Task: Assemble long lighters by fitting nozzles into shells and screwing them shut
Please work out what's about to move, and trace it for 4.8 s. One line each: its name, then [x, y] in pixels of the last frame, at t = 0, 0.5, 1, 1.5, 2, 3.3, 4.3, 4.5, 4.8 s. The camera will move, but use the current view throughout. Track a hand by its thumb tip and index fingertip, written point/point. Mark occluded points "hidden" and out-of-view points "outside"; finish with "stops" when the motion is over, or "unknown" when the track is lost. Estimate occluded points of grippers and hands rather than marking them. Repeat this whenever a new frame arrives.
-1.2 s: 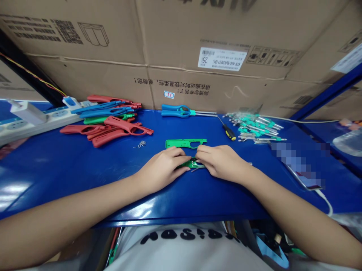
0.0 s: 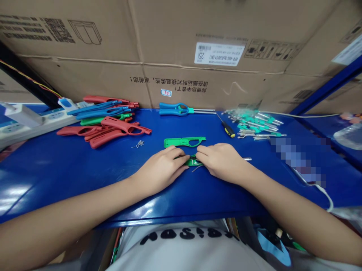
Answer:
metal nozzle with teal collar and wire: [227, 160] [226, 156] [224, 158] [210, 160] stops
left hand: [189, 167]/[191, 159] [188, 167]/[192, 160] [187, 167]/[191, 161] [184, 166]/[188, 162] [184, 166]/[190, 164] [181, 166]/[189, 164] stops
right hand: [203, 158]/[201, 160] [198, 159]/[198, 160] [197, 158]/[198, 160] [199, 164]/[198, 162] [198, 163]/[203, 166] [200, 165]/[198, 164] stops

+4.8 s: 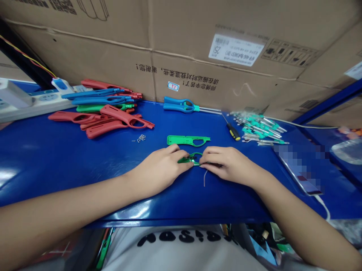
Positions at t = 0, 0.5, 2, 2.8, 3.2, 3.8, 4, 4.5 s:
metal nozzle with teal collar and wire: [216, 164] [217, 164] [229, 161] [229, 162] [229, 162] [229, 162] [228, 162] [213, 163]
teal plastic trigger: hidden hidden hidden [245, 131] [236, 136] [219, 146] [215, 146] [198, 156]
left hand: [184, 168]/[192, 165] [185, 167]/[191, 165] [182, 164]/[189, 161] stops
right hand: [203, 165]/[200, 167] [203, 165]/[203, 167] [251, 133]/[251, 131] [245, 133]/[243, 130] unknown

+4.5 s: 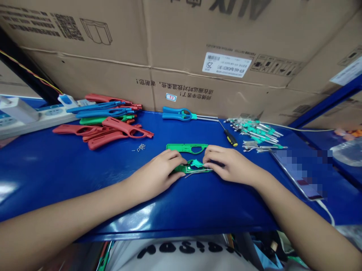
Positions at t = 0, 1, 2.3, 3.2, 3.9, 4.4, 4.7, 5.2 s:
metal nozzle with teal collar and wire: [212, 170] hidden [221, 164] [224, 164] [225, 164] [238, 161] stops
small white and metal valve: hidden hidden hidden hidden [248, 133] [190, 162] [186, 159] [182, 154]
left hand: [184, 172]/[188, 167] [182, 173]/[186, 167] [178, 171]/[191, 165] [182, 170]/[186, 164] [184, 170]/[190, 163] [192, 167]/[200, 161] [187, 167]/[191, 168] [185, 159]/[182, 167]
right hand: [206, 165]/[205, 168] [200, 168]/[198, 172] [225, 138]/[222, 135] unknown

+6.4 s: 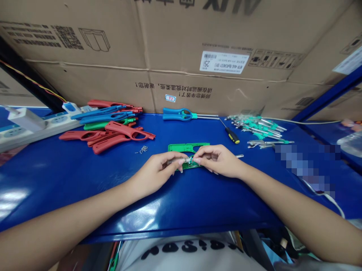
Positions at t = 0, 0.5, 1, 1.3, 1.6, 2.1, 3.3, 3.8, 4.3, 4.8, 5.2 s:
metal nozzle with teal collar and wire: [239, 157] [239, 157] [239, 157] [239, 157] [239, 157] [239, 157] [239, 155] [239, 156] [233, 156] [230, 157] hidden
small white and metal valve: [188, 160] [188, 160] [189, 161] [189, 162] [189, 162] [189, 159] [185, 166] [184, 165] [183, 164] [182, 165] [185, 163]
left hand: [184, 161]/[189, 160] [185, 161]/[190, 161] [186, 162]/[191, 161] [187, 162]/[191, 161] [188, 163]/[193, 162] [188, 163]/[188, 162] [183, 166]/[181, 166] [178, 167]/[182, 166] [178, 167]/[182, 166] [180, 166]/[180, 167] [179, 167]/[182, 162]
right hand: [193, 161]/[194, 162] [193, 161]/[195, 162] [193, 162]/[194, 162] [193, 162]/[194, 163] [193, 163]/[195, 164] [193, 158]/[198, 160] [196, 148]/[197, 155] [196, 149]/[197, 155] [198, 171]/[185, 169] [196, 181]/[182, 164] [208, 159]/[200, 155]

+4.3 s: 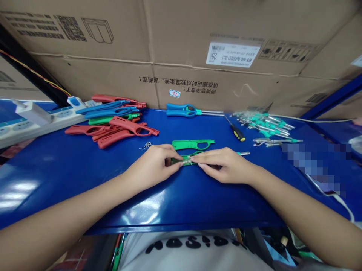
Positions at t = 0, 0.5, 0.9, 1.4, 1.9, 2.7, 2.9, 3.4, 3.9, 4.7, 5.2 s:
metal nozzle with teal collar and wire: [239, 154] [237, 155] hidden hidden hidden hidden hidden hidden hidden [219, 161] [221, 161]
left hand: [182, 163]/[186, 162] [184, 162]/[184, 163] [183, 163]/[186, 158] [188, 173]/[200, 163] [188, 173]/[200, 164] [188, 173]/[199, 162] [188, 172]/[199, 163] [182, 167]/[199, 164] [181, 167]/[200, 164] [181, 167]/[202, 165] [185, 161]/[199, 155]
right hand: [202, 168]/[189, 165] [200, 178]/[186, 160] [213, 156]/[204, 152] [209, 160]/[208, 160] [207, 160]/[206, 159] [206, 161]/[205, 161] [207, 160]/[205, 161] [209, 160]/[206, 163] [211, 160]/[207, 165] [213, 152]/[204, 153] [211, 145]/[210, 144]

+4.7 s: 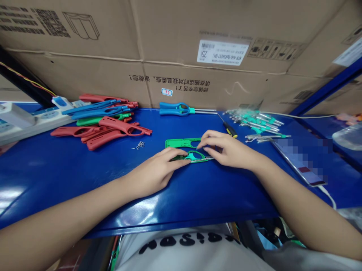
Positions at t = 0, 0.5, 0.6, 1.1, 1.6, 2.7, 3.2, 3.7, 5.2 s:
green lighter cover half: [186, 143] [188, 140] [186, 144] [184, 153] [184, 156] [184, 156] [184, 154] [183, 151] [179, 154]
left hand: [174, 166]/[195, 163] [178, 160]/[191, 153] [177, 156]/[187, 147] [176, 161]/[182, 152] [175, 165]/[181, 157] [174, 163]/[181, 153] [177, 160]/[180, 156] [179, 160]/[183, 146] [176, 162]/[177, 158]
right hand: [206, 150]/[197, 152] [203, 143]/[203, 143] [203, 140]/[203, 141] [195, 159]/[189, 148] [196, 163]/[190, 153] [194, 162]/[191, 155] [194, 159]/[194, 156] [201, 148]/[205, 155] [197, 158]/[194, 146]

